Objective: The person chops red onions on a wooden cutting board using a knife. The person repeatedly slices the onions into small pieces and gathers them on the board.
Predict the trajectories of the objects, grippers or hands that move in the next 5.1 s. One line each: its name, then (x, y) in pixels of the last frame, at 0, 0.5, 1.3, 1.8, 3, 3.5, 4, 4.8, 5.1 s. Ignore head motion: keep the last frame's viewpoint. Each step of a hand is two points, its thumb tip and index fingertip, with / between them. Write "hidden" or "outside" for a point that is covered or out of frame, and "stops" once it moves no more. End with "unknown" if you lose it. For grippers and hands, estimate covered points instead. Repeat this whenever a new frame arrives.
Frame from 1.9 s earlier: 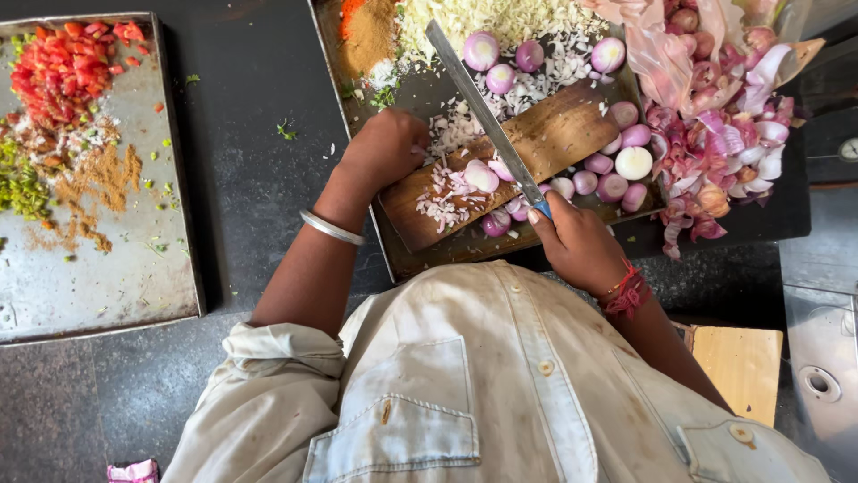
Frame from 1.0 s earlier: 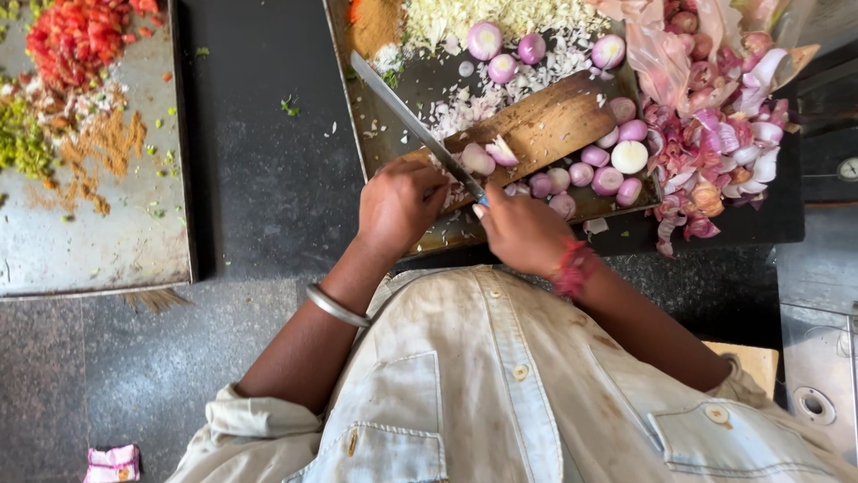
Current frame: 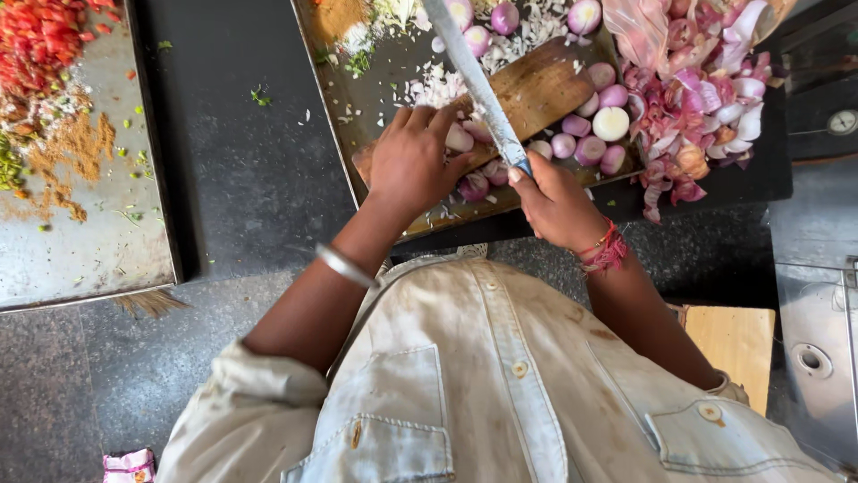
long knife with blue handle: (477, 83) (472, 100) (419, 108) (421, 112) (444, 101) (423, 107) (413, 106) (375, 185) (433, 78)
pale peeled onion half: (459, 137) (444, 162) (453, 166) (449, 171) (447, 163) (453, 173) (455, 172) hidden hidden
left hand: (466, 161)/(457, 108) (445, 178)/(455, 144) (455, 174)/(434, 173) (444, 162)/(437, 165) (445, 177)/(453, 140) (442, 162)/(440, 157) (439, 154)/(440, 152) (302, 161)/(298, 155) (356, 162)/(354, 157)
right hand: (512, 173)/(508, 169) (511, 190)/(519, 187) (477, 192)/(492, 183) (481, 198)/(496, 193) (495, 186)/(496, 173) (484, 189)/(499, 178) (474, 185)/(489, 176) (468, 239)/(479, 225) (502, 164)/(513, 157)

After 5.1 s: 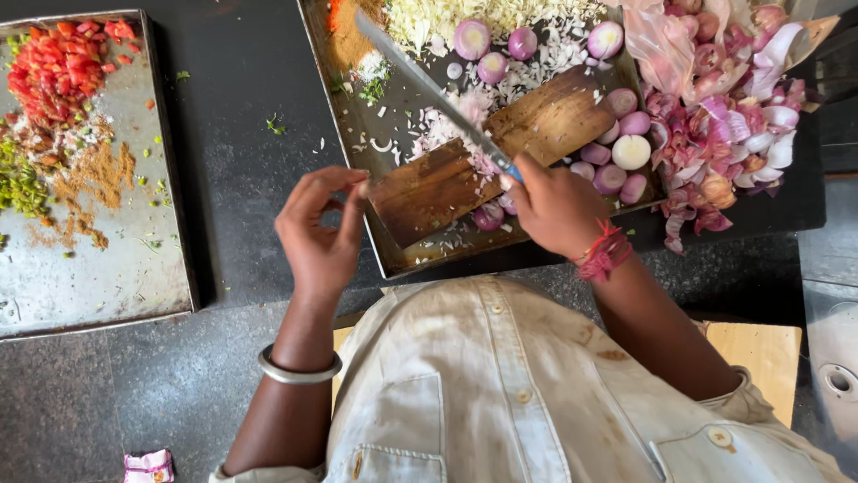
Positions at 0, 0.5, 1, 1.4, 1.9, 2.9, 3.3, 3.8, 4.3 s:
long knife with blue handle: (440, 99) (522, 75) (436, 155) (455, 137) (428, 127) (421, 134) (424, 134) (418, 129) (490, 113)
purple peeled onion half: (496, 166) (494, 176) (422, 181) (450, 185) (454, 180) (459, 192) (461, 197) (466, 189) (471, 179)
left hand: (363, 184)/(360, 179) (492, 181)/(492, 160) (436, 173)/(419, 166) (457, 203)/(440, 177) (457, 189)/(454, 180) (460, 202)/(458, 194) (458, 205)/(454, 194) (459, 200)/(456, 194) (466, 199)/(487, 144)
right hand: (508, 184)/(520, 176) (540, 185)/(540, 192) (508, 223)/(514, 214) (502, 213)/(516, 207) (485, 213)/(491, 177) (482, 216)/(497, 204) (481, 213)/(493, 189) (477, 218)/(493, 206) (532, 203)/(519, 197)

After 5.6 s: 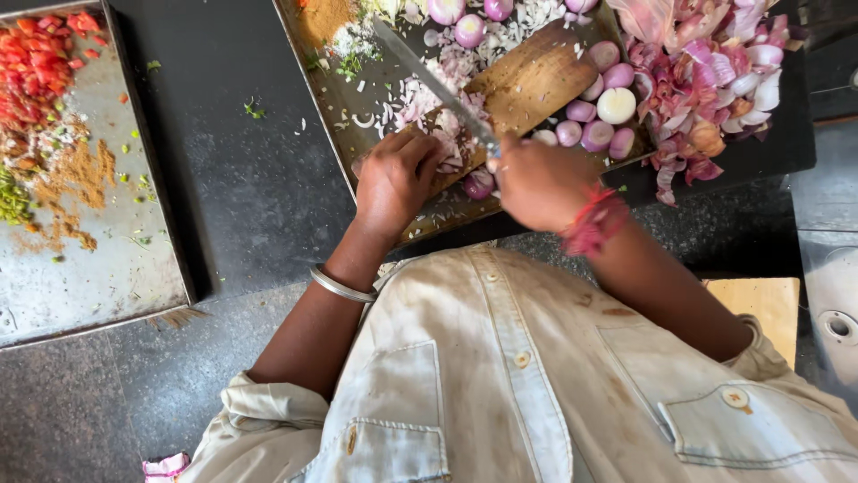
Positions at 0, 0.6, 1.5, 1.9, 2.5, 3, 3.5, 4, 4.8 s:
long knife with blue handle: (438, 91) (419, 107) (395, 127) (471, 83) (526, 15) outside (441, 61) (408, 89) (408, 82)
small peeled red onion: (499, 7) (499, 7) (499, 7) (499, 7) (499, 7) (454, 49) (410, 184) (431, 151) (448, 157)
left hand: (436, 154)/(434, 148) (433, 155)/(433, 146) (394, 148)/(373, 120) (419, 155)/(381, 122) (399, 141)/(370, 93) (444, 72)/(454, 43) (426, 203)/(423, 145) (423, 156)/(423, 157) (441, 154)/(436, 153)
right hand: (494, 162)/(507, 147) (485, 186)/(493, 168) (480, 212)/(481, 192) (517, 148)/(523, 119) (582, 122)/(589, 98) (573, 129)/(579, 127) (507, 171)/(515, 159) (468, 173)/(478, 162) (479, 178)/(476, 141)

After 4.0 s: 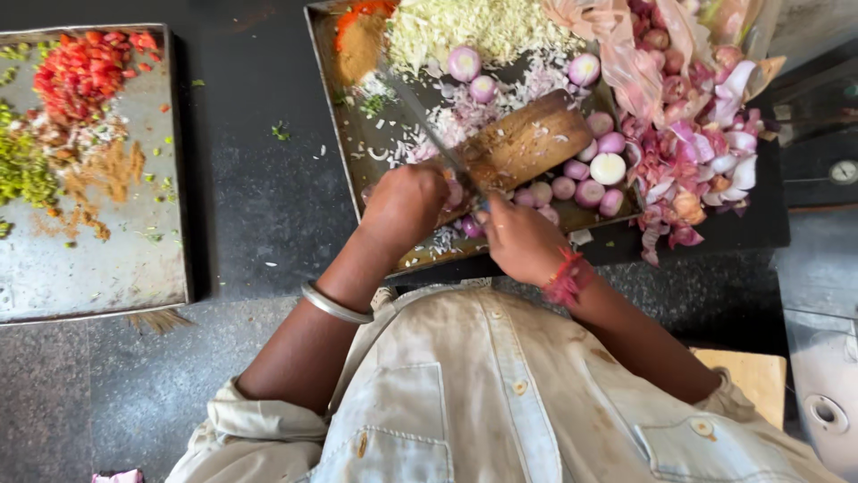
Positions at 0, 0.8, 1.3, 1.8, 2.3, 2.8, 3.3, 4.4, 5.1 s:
long knife with blue handle: (434, 138) (435, 132) (433, 130) (437, 132) (437, 135) (449, 120) (514, 124) (430, 144) (431, 138)
small peeled red onion: (452, 192) (466, 200) (468, 200) (472, 203) (471, 196) (470, 193) (476, 188) (467, 196) (464, 202)
left hand: (441, 197)/(441, 198) (457, 197)/(453, 196) (458, 202)/(454, 199) (463, 207)/(459, 205) (462, 208)/(460, 205) (461, 208)/(457, 203) (474, 200)/(488, 180) (463, 204)/(463, 197) (457, 203)/(463, 198)
right hand: (480, 217)/(490, 209) (490, 222)/(489, 190) (483, 221)/(491, 204) (484, 221)/(490, 207) (483, 217)/(494, 188) (499, 213)/(506, 209) (541, 212)/(545, 211) (484, 221)/(496, 197) (477, 220)/(487, 211)

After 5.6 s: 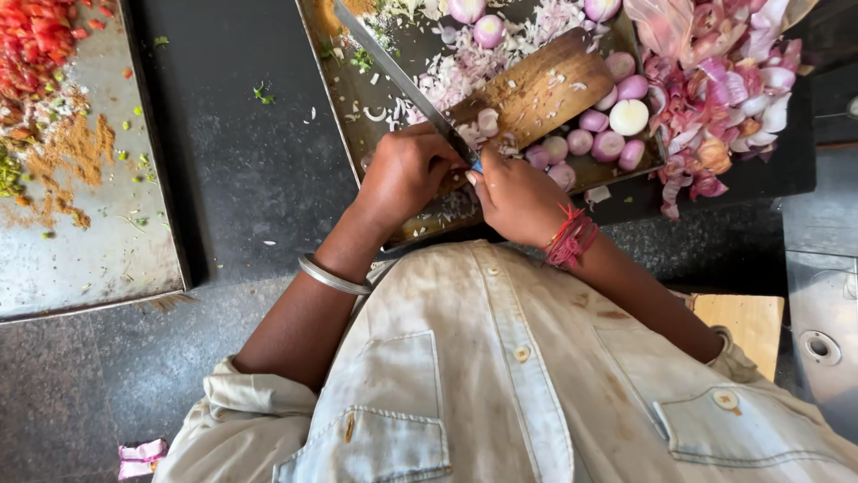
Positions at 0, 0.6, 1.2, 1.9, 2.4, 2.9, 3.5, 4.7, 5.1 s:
long knife with blue handle: (409, 89) (482, 56) (428, 91) (423, 78) (445, 76) (418, 86) (420, 77) (425, 85) (414, 85)
small peeled red onion: (459, 164) (460, 147) (470, 152) (472, 154) (479, 153) (463, 146) hidden hidden hidden
left hand: (450, 161)/(455, 157) (459, 183)/(454, 122) (462, 165)/(456, 149) (464, 154)/(461, 150) (462, 171)/(456, 138) (453, 161)/(454, 147) (452, 155)/(452, 143) (448, 155)/(448, 144) (451, 160)/(448, 152)
right hand: (475, 177)/(490, 165) (525, 153)/(528, 164) (498, 179)/(510, 150) (490, 173)/(503, 150) (505, 165)/(520, 138) (488, 174)/(503, 163) (483, 164)/(498, 156) (477, 170)/(495, 159) (468, 167)/(487, 166)

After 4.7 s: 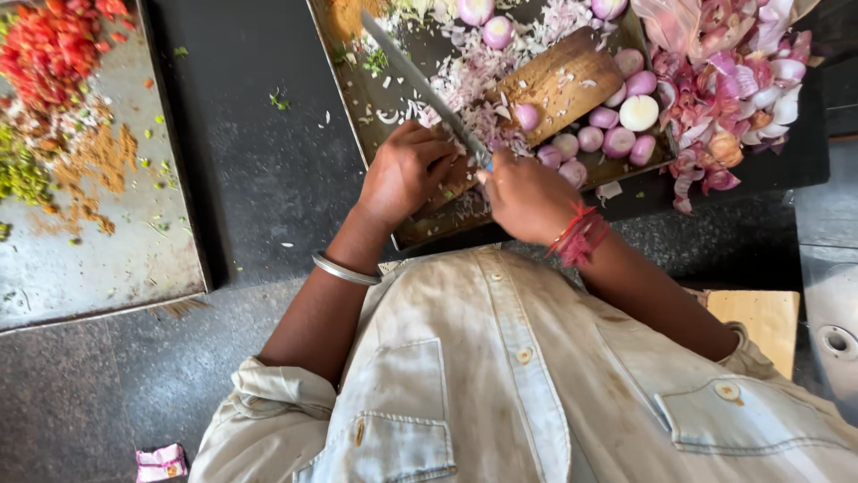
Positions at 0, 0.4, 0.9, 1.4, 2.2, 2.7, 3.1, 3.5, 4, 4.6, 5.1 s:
long knife with blue handle: (428, 93) (417, 94) (448, 86) (552, 50) (422, 112) (428, 104) (413, 109) (448, 84) (489, 99) (444, 109) (438, 111)
small red onion piece: (526, 117) (526, 117) (526, 117) (496, 136) (450, 164) (455, 158) (455, 164) (463, 154) (450, 180) (458, 161) (466, 166)
left hand: (451, 160)/(451, 150) (454, 165)/(451, 157) (459, 149)/(452, 137) (521, 132)/(515, 130) (449, 173)/(450, 164) (450, 178)/(452, 170) (450, 175)/(452, 168) (454, 170)/(449, 163) (437, 175)/(456, 173) (467, 178)/(454, 157) (467, 173)/(463, 169)
right hand: (480, 175)/(498, 164) (471, 172)/(489, 171) (503, 175)/(514, 160) (568, 156)/(571, 152) (486, 188)/(498, 176) (489, 189)/(504, 177) (483, 191)/(497, 183) (503, 173)/(513, 168) (535, 185)/(542, 177) (506, 192)/(521, 185) (486, 188)/(503, 180)

